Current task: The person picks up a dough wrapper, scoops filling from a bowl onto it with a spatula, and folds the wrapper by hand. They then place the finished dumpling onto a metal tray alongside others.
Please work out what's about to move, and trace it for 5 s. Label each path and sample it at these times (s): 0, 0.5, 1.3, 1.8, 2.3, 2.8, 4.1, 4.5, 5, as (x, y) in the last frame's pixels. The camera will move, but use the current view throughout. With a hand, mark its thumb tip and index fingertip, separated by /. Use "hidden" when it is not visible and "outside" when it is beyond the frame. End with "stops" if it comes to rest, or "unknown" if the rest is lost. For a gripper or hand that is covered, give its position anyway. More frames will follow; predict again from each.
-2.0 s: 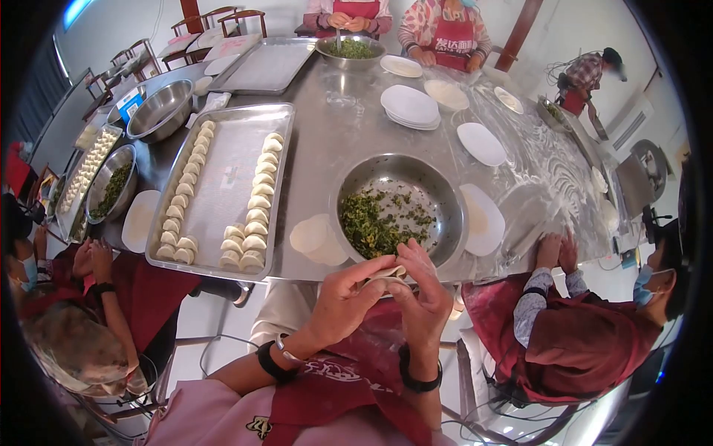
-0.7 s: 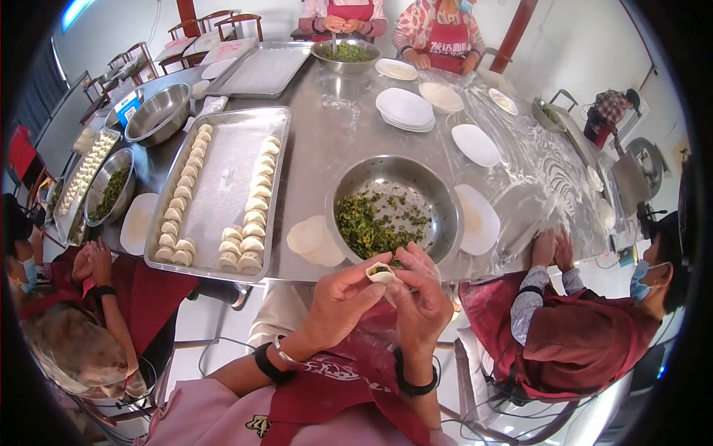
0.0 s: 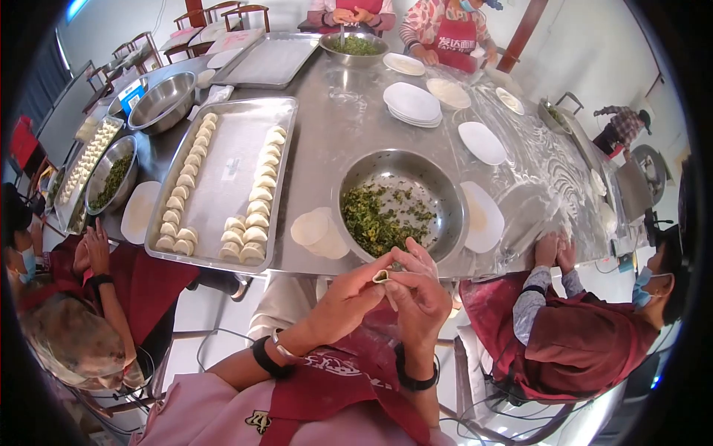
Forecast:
folded dumpling: (382, 277) (384, 287) (360, 284) (337, 313) (339, 297) (339, 297) (349, 297) (352, 303) (349, 311)
left hand: (384, 289)/(391, 252) (383, 297)/(396, 257) (361, 299)/(366, 261) (342, 318)/(354, 282) (343, 308)/(349, 278) (347, 307)/(355, 277) (332, 296)/(357, 267) (340, 300)/(364, 273) (334, 299)/(368, 283)
right hand: (384, 283)/(393, 269) (373, 292)/(381, 269) (353, 294)/(360, 275) (326, 320)/(332, 298) (329, 300)/(337, 280) (335, 302)/(341, 274) (353, 300)/(369, 276) (361, 301)/(366, 287) (351, 312)/(359, 293)

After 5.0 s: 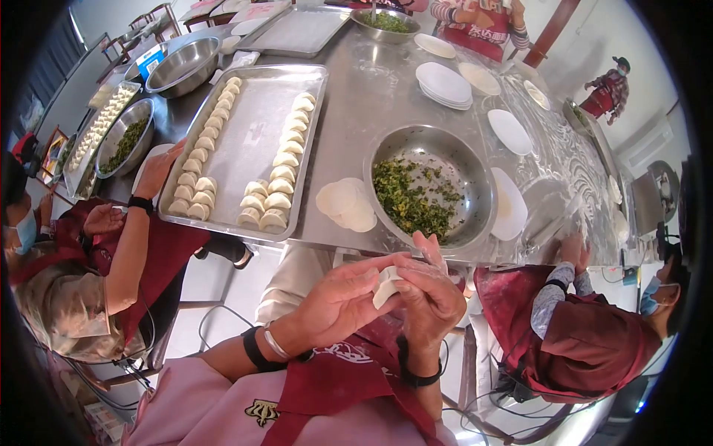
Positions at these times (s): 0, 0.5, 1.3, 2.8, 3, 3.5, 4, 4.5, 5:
folded dumpling: (387, 285) (376, 300) (376, 284) hidden (369, 274) (319, 226) (284, 190) (260, 165) (262, 171)
left hand: (374, 271)/(406, 257) (372, 270)/(406, 274) (360, 277)/(388, 261) (356, 274)/(389, 262) (352, 273)/(386, 257) (364, 268)/(394, 261) (370, 262)/(395, 251) (271, 177)/(277, 159) (262, 172)/(268, 163)
right hand: (389, 287)/(399, 266) (380, 307)/(384, 287) (378, 280)/(384, 268) (365, 283)/(368, 269) (370, 278)/(373, 266) (366, 290)/(376, 259) (375, 275)/(382, 244) (404, 278)/(400, 262) (409, 274)/(405, 264)

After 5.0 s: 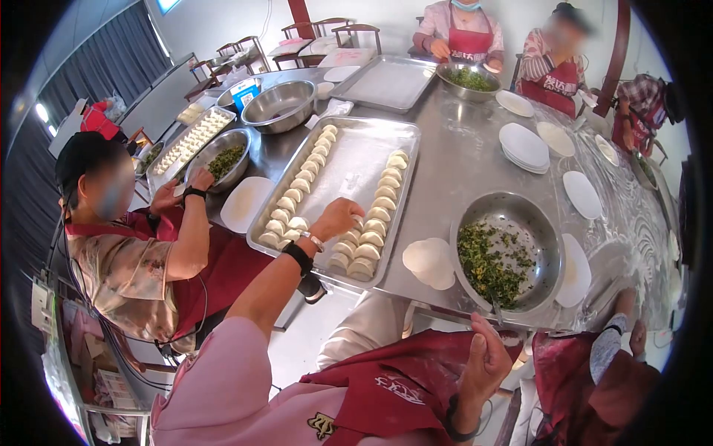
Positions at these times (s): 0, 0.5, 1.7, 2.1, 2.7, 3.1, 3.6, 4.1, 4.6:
round dough wrapper: (423, 256) (423, 256) (441, 272) (463, 297) (447, 331) (445, 322) (469, 277) stops
flat metal spatula: (496, 309) (496, 309) (496, 309) (503, 304) (512, 298) (518, 294) (508, 237) (503, 252) (503, 257)
left hand: (355, 222)/(362, 215) (352, 227)/(362, 218) (427, 254)/(427, 251) (444, 273)/(448, 275) (432, 329)/(446, 317) (435, 321)/(447, 311) (452, 271)/(465, 264) stops
right hand: (478, 333)/(476, 324) (476, 337)/(476, 326) (503, 351)/(509, 339) (492, 324)/(499, 307) (497, 304)/(499, 292) (541, 281)/(539, 279) (524, 237)/(525, 234) (516, 249)/(514, 246) (520, 250)/(515, 251)

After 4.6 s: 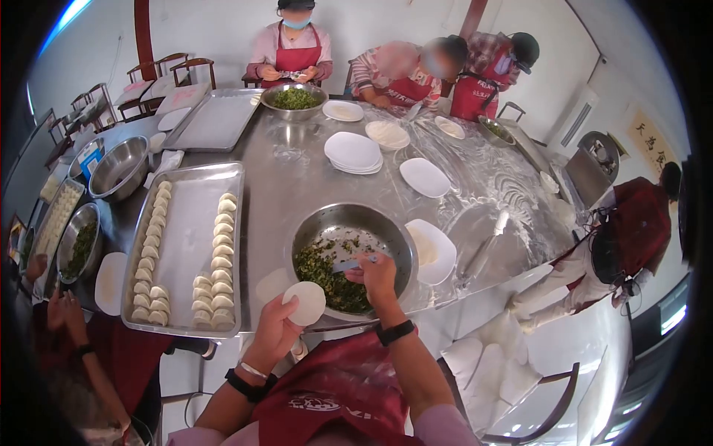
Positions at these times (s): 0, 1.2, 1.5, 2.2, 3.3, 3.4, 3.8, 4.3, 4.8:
round dough wrapper: (303, 303) (313, 269) (320, 265) (316, 296) (316, 310) (318, 312) (331, 324) (331, 332) (325, 325)
flat metal spatula: (349, 265) (363, 255) (330, 279) (352, 290) (346, 311) (347, 314) hidden hidden hidden
left hand: (295, 298)/(307, 287) (300, 251)/(318, 248) (304, 245)/(322, 245) (297, 278)/(322, 277) (299, 296)/(321, 291) (300, 297)/(323, 292) (315, 313)/(336, 303) (336, 338)/(336, 314) (318, 335)/(318, 311)
right hand: (360, 255)/(357, 257) (389, 250)/(381, 250) (343, 298)/(339, 292) (381, 280)/(373, 278) (353, 321)/(353, 310) (348, 328)/(348, 314) (339, 339)/(337, 329) (343, 327)/(345, 319) (338, 332)/(346, 313)

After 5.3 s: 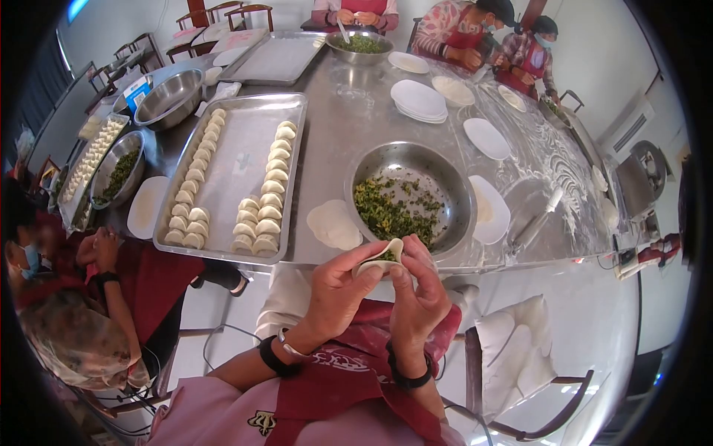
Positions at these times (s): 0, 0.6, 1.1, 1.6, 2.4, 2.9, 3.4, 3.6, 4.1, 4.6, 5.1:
round dough wrapper: (381, 260) (383, 266) (379, 273) (381, 280) (384, 286) (386, 277) (387, 281) (381, 284) (387, 292) (383, 290) (379, 295)
left hand: (379, 269)/(383, 243) (381, 276)/(390, 249) (382, 280)/(387, 256) (378, 284)/(386, 257) (388, 292)/(393, 249) (387, 291)/(393, 258) (387, 294)/(392, 258) (386, 296)/(391, 261) (387, 306)/(398, 271) (381, 300)/(388, 261) (381, 311)/(394, 281)
right hand: (393, 267)/(401, 256) (387, 273)/(401, 249) (387, 276)/(397, 267) (382, 287)/(392, 267) (394, 284)/(398, 272) (389, 283)/(399, 274) (383, 286)/(392, 269) (379, 291)/(386, 280) (374, 301)/(383, 272) (374, 293)/(381, 280) (363, 307)/(375, 275)

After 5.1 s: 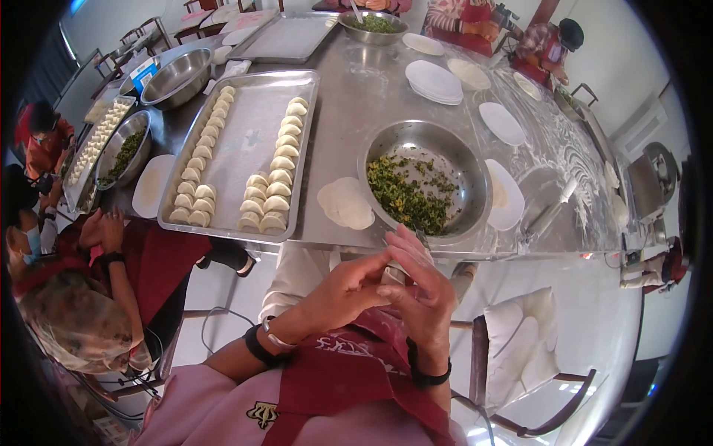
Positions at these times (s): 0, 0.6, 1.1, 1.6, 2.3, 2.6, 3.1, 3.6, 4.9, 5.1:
round dough wrapper: (393, 277) (387, 272) (383, 268) (392, 267) (395, 270) (391, 272) (381, 283) (371, 292) stops
left hand: (395, 293)/(409, 262) (389, 290)/(405, 263) (384, 285)/(393, 253) (376, 267)/(399, 250) (381, 271)/(403, 239) (381, 272)/(402, 243) (372, 263)/(405, 256) (371, 260)/(401, 260) (365, 264)/(392, 274) (363, 263)/(392, 274)
right hand: (376, 289)/(390, 254) (372, 288)/(380, 270) (374, 276)/(383, 252) (393, 265)/(394, 241) (397, 271)/(408, 254) (398, 270)/(405, 260) (387, 283)/(391, 270) (373, 293)/(375, 278) (370, 279)/(370, 270) (369, 281)/(369, 268)

